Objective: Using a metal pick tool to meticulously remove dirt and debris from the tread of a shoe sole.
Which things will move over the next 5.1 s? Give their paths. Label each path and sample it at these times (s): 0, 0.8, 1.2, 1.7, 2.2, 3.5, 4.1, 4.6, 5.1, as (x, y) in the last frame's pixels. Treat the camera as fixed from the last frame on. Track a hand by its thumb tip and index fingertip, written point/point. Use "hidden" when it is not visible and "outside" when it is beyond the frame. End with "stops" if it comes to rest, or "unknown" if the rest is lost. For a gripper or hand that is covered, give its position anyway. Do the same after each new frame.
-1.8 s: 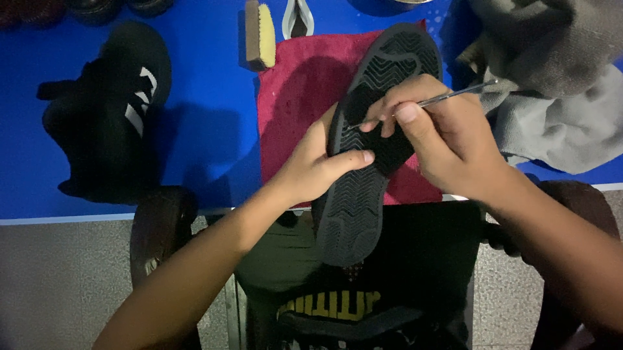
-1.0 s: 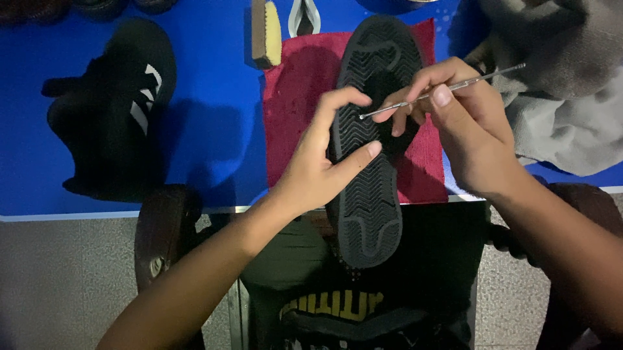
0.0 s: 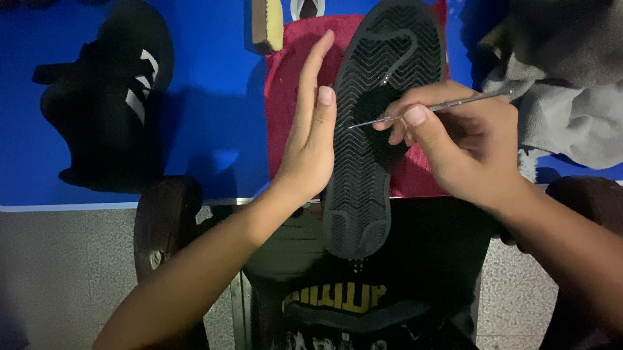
black sneaker with white stripes: (375, 126) (371, 130) (372, 131) (370, 127) (370, 125) (373, 131) (368, 143) (363, 135) (368, 131)
metal pick tool: (433, 108) (393, 102) (385, 69) (407, 140) (433, 135) (407, 122) (338, 84) (390, 162) (414, 161)
right hand: (408, 109)/(389, 117) (390, 95)/(370, 102) (365, 83)/(360, 103) (375, 141)/(361, 129) (414, 138)/(397, 127) (375, 133)/(363, 139) (323, 113)/(339, 127) (363, 163)/(347, 152) (384, 161)/(367, 152)

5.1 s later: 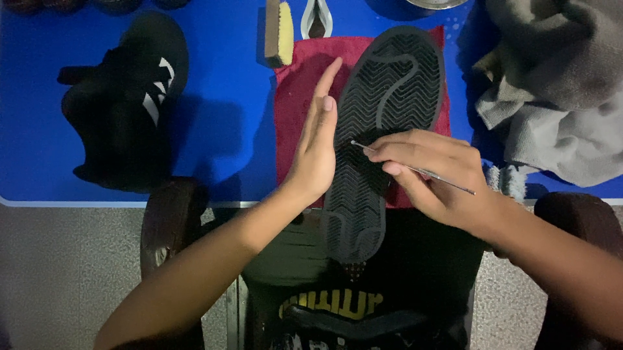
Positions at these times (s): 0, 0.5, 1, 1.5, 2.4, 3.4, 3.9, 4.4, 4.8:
metal pick tool: (414, 168) (397, 135) (369, 118) (374, 94) (394, 172) (369, 130) (375, 125) (400, 130) (474, 135)
left hand: (327, 102)/(336, 65) (329, 104)/(335, 64) (329, 106)/(336, 64) (327, 105)/(331, 64) (325, 104)/(329, 63) (323, 107)/(329, 64) (318, 105)/(327, 64) (328, 101)/(333, 60) (311, 93)/(341, 62)
right hand: (387, 167)/(372, 159) (369, 148)/(360, 151) (354, 132)/(349, 148) (351, 117)/(351, 141) (365, 168)/(354, 160) (353, 146)/(348, 150) (353, 139)/(343, 148) (372, 142)/(347, 150) (457, 115)/(430, 118)

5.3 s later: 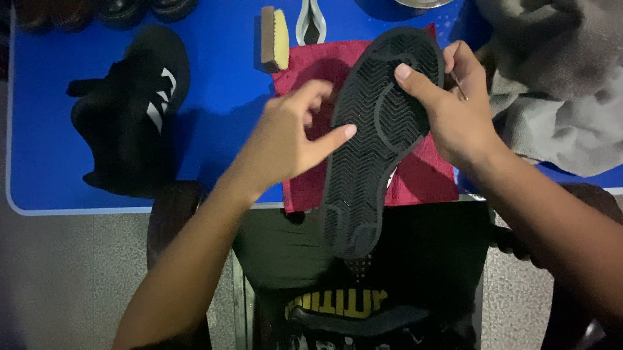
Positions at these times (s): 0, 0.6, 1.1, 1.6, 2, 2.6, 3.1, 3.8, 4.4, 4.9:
black sneaker with white stripes: (373, 139) (378, 136) (387, 131) (389, 130) (388, 132) (393, 127) (429, 109) (445, 57) (424, 66) (434, 67)
metal pick tool: (456, 83) (468, 84) (488, 83) (488, 85) (489, 85) (499, 86) (582, 75) (474, 200) (510, 148) (507, 154)
left hand: (351, 135)/(335, 98) (327, 130)/(328, 133) (336, 132)/(333, 134) (337, 135)/(330, 135) (323, 134)/(326, 140) (316, 131)/(324, 135) (337, 113)/(381, 114) (387, 166)/(347, 84) (379, 154)/(340, 82) (385, 160)/(353, 94)
right hand: (403, 70)/(444, 73) (417, 65)/(461, 74) (431, 61)/(477, 73) (432, 59)/(478, 72) (432, 60)/(478, 72) (437, 57)/(485, 71) (516, 30)/(560, 53) (489, 270)/(464, 213) (483, 115)/(487, 124) (465, 128)/(465, 124)

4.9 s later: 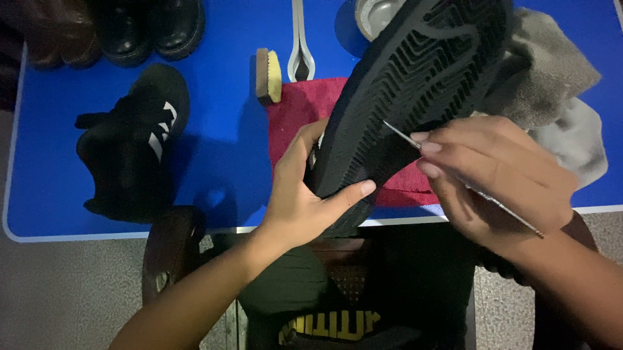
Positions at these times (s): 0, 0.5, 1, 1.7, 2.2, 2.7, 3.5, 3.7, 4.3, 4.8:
black sneaker with white stripes: (404, 107) (406, 110) (400, 108) (408, 112) (405, 114) (407, 115) (409, 116) (411, 118) stops
metal pick tool: (461, 179) (477, 173) (483, 148) (487, 171) (474, 184) (455, 182) (517, 169) (502, 173) (483, 184) (500, 178)
left hand: (367, 184)/(337, 128) (369, 185)/(339, 130) (368, 183)/(343, 129) (372, 187)/(347, 133) (373, 189)/(349, 139) (376, 193)/(356, 146) (379, 194)/(355, 140) stops
right hand: (427, 158)/(427, 155) (434, 156)/(430, 154) (435, 141)/(432, 137) (443, 154)/(434, 152) (437, 162)/(424, 163) (430, 162)/(418, 163) (464, 146)/(462, 148) (458, 151)/(450, 151) (452, 156)/(441, 159) (458, 151)/(448, 152)

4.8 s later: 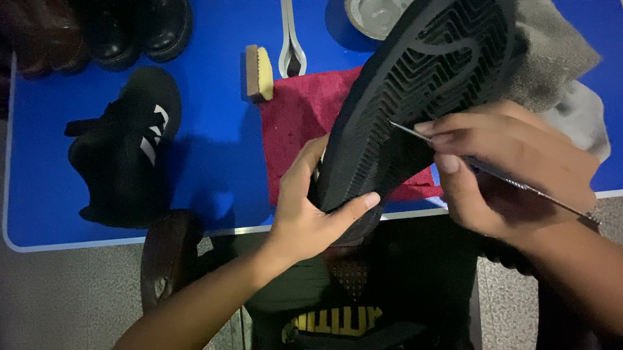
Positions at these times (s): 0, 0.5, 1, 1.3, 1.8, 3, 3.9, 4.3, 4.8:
black sneaker with white stripes: (404, 113) (399, 113) (376, 100) (363, 94) (362, 96) (380, 106) (392, 114) (397, 113) (403, 119)
metal pick tool: (492, 171) (501, 170) (605, 82) (569, 103) (585, 113) (583, 151) outside (587, 155) (586, 165)
left hand: (372, 195)/(345, 141) (372, 194)/(347, 139) (359, 183)/(333, 136) (351, 176)/(322, 125) (353, 178)/(322, 122) (361, 189)/(338, 142) (370, 199)/(345, 148) (371, 199)/(346, 148) (375, 202)/(346, 146)
right hand: (447, 144)/(437, 146) (459, 141)/(448, 146) (602, 72)/(577, 66) (529, 76)/(502, 73) (548, 96)/(533, 86) (539, 121)/(517, 108) (617, 80)/(589, 73) (544, 132)/(524, 116) (546, 127)/(519, 133)

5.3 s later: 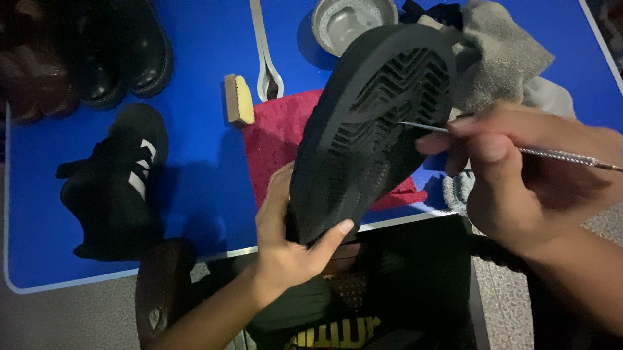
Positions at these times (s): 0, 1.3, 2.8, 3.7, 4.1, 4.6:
black sneaker with white stripes: (362, 139) (373, 140) (216, 121) (344, 120) (338, 116) (339, 118)
metal pick tool: (516, 149) (521, 130) (349, 232) (376, 174) (373, 176) (370, 174)
red cloth: (327, 153) (327, 153) (317, 150) (315, 161) stops
left hand: (345, 222)/(312, 174) (346, 223)/(315, 172) (231, 128)/(204, 108) (327, 188)/(294, 147) (326, 182)/(294, 142) (327, 181)/(296, 141)
right hand: (487, 132)/(458, 131) (510, 125)/(484, 128) (330, 227)/(332, 225) (352, 169)/(352, 165) (348, 173)/(351, 165) (348, 172)/(353, 163)

